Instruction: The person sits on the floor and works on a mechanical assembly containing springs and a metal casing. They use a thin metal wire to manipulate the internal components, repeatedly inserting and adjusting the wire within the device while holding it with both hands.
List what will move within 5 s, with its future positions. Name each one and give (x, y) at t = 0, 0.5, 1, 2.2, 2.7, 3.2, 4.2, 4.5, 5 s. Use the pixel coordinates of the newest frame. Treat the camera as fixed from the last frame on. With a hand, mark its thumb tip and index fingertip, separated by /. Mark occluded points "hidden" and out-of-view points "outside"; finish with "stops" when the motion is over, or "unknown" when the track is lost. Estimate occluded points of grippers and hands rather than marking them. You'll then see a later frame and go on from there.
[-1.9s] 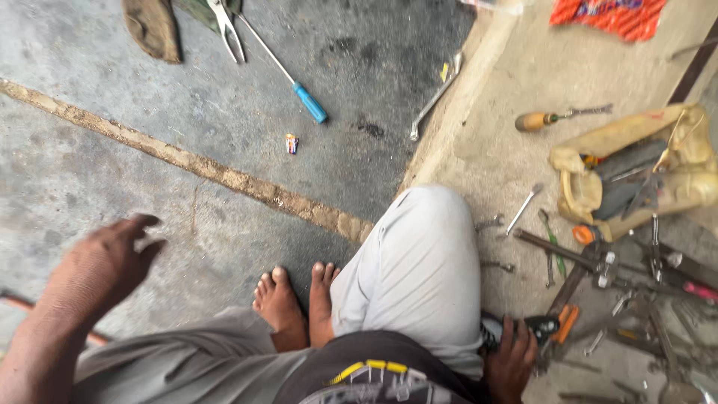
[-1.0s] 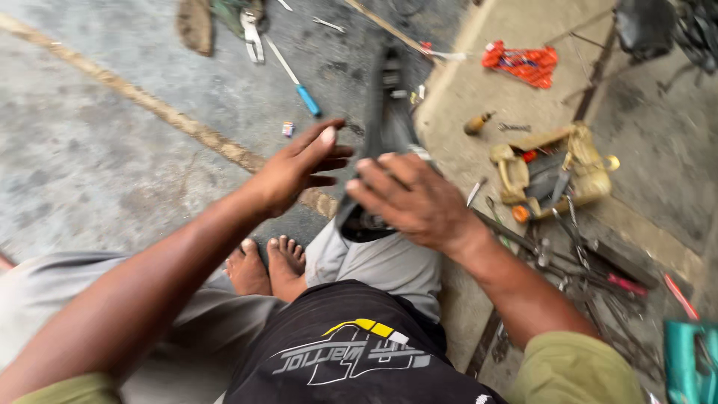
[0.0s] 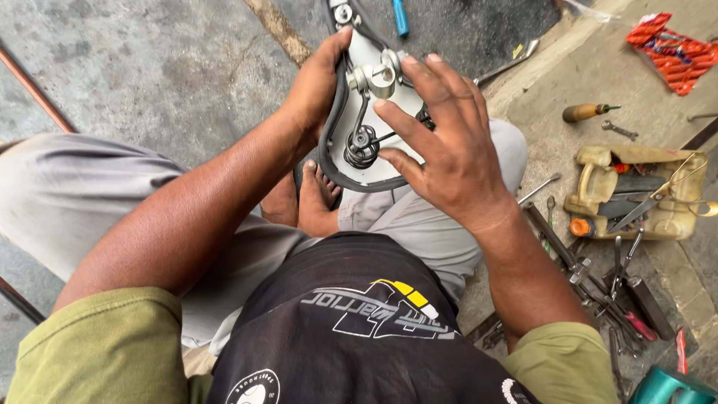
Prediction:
bicycle saddle with springs: (372, 112) (381, 125) (412, 140) (459, 155) (457, 159) (455, 164) (454, 166) (455, 174) (456, 158)
left hand: (344, 32)/(375, 52) (364, 48)/(388, 75) (383, 53)/(399, 54) (415, 236)/(406, 193) (406, 232)/(409, 194) (394, 202)/(401, 192) (418, 211)/(469, 165) (411, 208)/(454, 165) (419, 208)/(450, 165)
right hand: (380, 157)/(378, 106) (398, 125)/(427, 114) (450, 166)/(464, 148) (463, 170)/(494, 155) (461, 170)/(488, 163) (462, 171)/(490, 169) (447, 194)/(472, 178) (471, 184)/(513, 160) (528, 259)/(534, 253)

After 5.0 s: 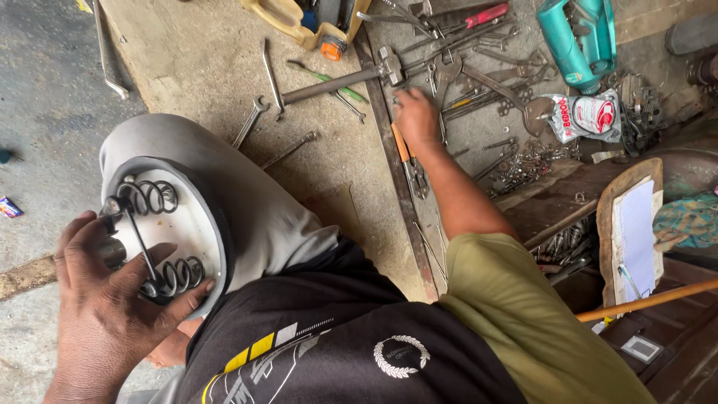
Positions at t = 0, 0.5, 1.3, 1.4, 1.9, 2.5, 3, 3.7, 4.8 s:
bicycle saddle with springs: (163, 233) (157, 232) (148, 215) (145, 224) (143, 237) (140, 234) (135, 232) (125, 253) (116, 253)
large rusty open-end wrench: (443, 90) (443, 90) (443, 90) (443, 90) (435, 96) (411, 107) stops
left hand: (203, 292)/(163, 248) (198, 290)/(157, 247) (192, 272)/(149, 233) (190, 275)/(148, 237) (187, 289)/(150, 249) (187, 284)/(149, 247) (187, 278)/(146, 242) (166, 285)/(134, 265) (162, 297)/(129, 280)
right hand: (402, 105)/(399, 95) (381, 121)/(377, 110) (398, 127)/(397, 120) (423, 108)/(426, 105) (408, 113)/(428, 106) (475, 54)/(489, 48) (472, 66)/(474, 62) (489, 97)/(486, 94) (573, 27)/(580, 18)

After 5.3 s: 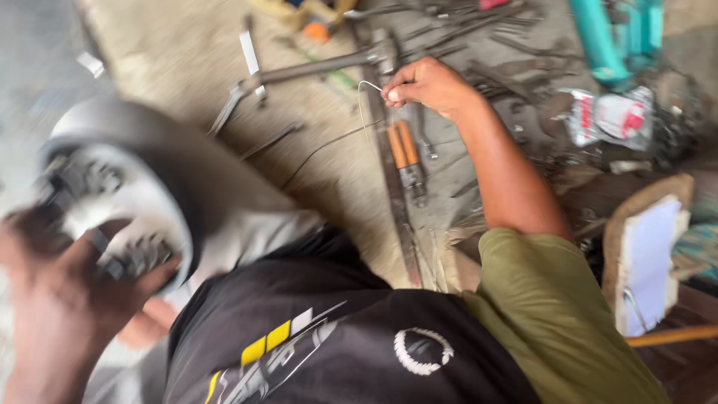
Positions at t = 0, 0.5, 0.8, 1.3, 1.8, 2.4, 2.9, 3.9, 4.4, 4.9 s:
bicycle saddle with springs: (123, 213) (123, 222) (115, 212) (162, 230) (116, 181) (138, 216) (125, 239) (122, 310) (78, 307) (116, 281)
thin bent metal wire: (363, 88) (336, 119) (330, 49) hidden hidden hidden hidden (96, 217) (73, 230) (160, 163)
left hand: (165, 272)/(117, 233) (184, 273)/(105, 212) (185, 261)/(79, 221) (123, 290)/(91, 258) (81, 313)/(69, 286) (159, 230)/(159, 216) (146, 269)/(149, 244) (114, 335)/(102, 287) (108, 349)/(58, 298) (75, 299)/(45, 271)
right hand: (395, 95)/(387, 88) (357, 154)/(364, 150) (316, 129)/(314, 119) (212, 157)/(220, 142) (154, 94)/(148, 78) (111, 154)/(116, 148) (124, 87)/(126, 92) (62, 247)/(69, 231) (41, 260)/(32, 251) (117, 204)/(121, 191)

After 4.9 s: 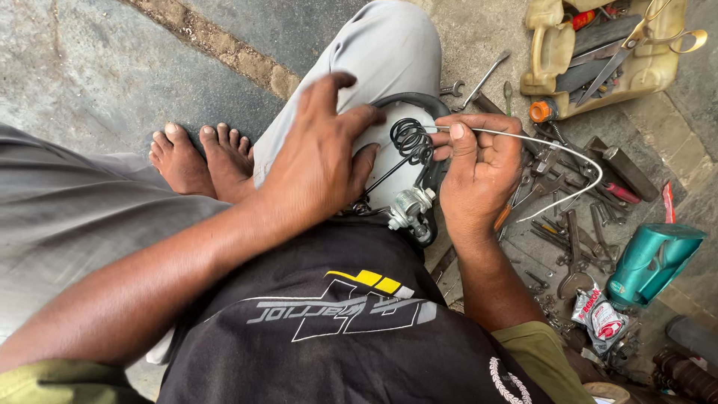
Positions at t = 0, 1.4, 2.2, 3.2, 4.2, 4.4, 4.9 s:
bicycle saddle with springs: (398, 163) (397, 166) (400, 163) (400, 166) (402, 167) (403, 165) (405, 138)
thin bent metal wire: (559, 147) (522, 236) (546, 218) (488, 258) (541, 262) (618, 233) (452, 160)
left hand: (377, 152)/(380, 117) (399, 233)/(400, 168) (405, 233)/(401, 165) (406, 237)/(405, 166) (406, 229)/(399, 160) (404, 219)/(396, 151) (396, 177)/(395, 105)
right hand: (458, 124)/(469, 120) (443, 167)/(455, 162) (446, 165)/(457, 161) (428, 178)/(444, 176) (460, 178)/(475, 175) (543, 166)/(537, 167) (431, 104)/(425, 101)

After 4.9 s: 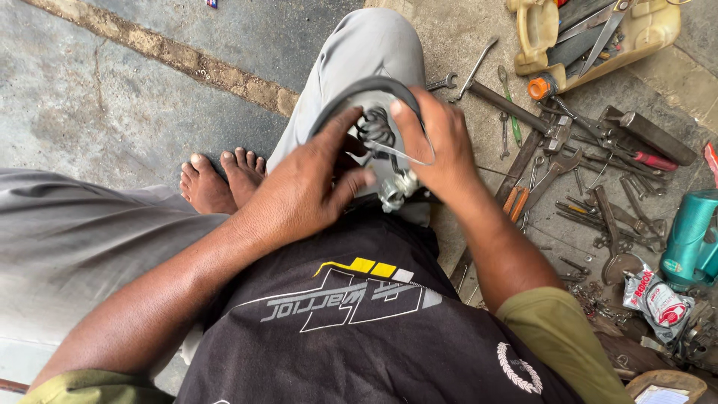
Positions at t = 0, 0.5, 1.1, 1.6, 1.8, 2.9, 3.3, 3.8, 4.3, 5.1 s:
bicycle saddle with springs: (376, 137) (346, 133) (324, 132) (324, 140) (319, 139) (331, 124) (334, 133) (332, 127) (336, 130) (353, 130)
thin bent metal wire: (429, 151) (430, 125) (358, 152) (343, 160) (341, 156) (350, 141) (354, 138) (349, 134) (355, 136) (503, 60)
left hand: (367, 175)/(356, 107) (309, 130)/(305, 87) (292, 102)/(282, 88) (304, 125)/(297, 100) (307, 118)/(296, 85) (313, 106)/(309, 82) (316, 111)/(312, 87) (319, 110)/(316, 83) (330, 121)/(314, 82) (327, 122)/(318, 84)
right hand: (396, 101)/(395, 99) (367, 77)/(370, 53) (325, 155)/(332, 139) (318, 165)/(321, 152) (319, 151)/(319, 137) (329, 133)/(326, 117) (332, 148)/(331, 136) (329, 137)/(327, 121) (333, 122)/(323, 106) (404, 63)/(414, 66)

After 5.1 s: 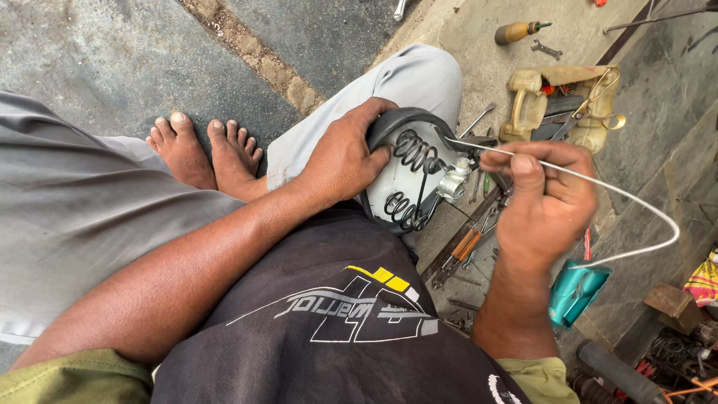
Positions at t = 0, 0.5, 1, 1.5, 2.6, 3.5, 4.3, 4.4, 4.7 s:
bicycle saddle with springs: (413, 168) (412, 166) (407, 164) (401, 166) (400, 173) (399, 172) (396, 137) (397, 137) (400, 146)
thin bent metal wire: (623, 193) (613, 194) (578, 112) (583, 150) (500, 197) (483, 152) (553, 156) (551, 158) (560, 164)
left hand: (389, 151)/(394, 112) (390, 146)/(391, 108) (389, 145)/(386, 109) (390, 143)/(388, 117) (390, 151)/(388, 123) (388, 152)/(391, 128) (390, 133)/(375, 115) (395, 154)/(380, 125) (414, 170)/(384, 135)
right hand: (523, 149)/(527, 154) (483, 132)/(503, 133) (470, 125)/(478, 123) (473, 135)/(479, 135) (437, 157)/(441, 153) (447, 142)/(446, 144) (470, 122)/(466, 125) (468, 123)/(466, 125) (478, 132)/(479, 133)

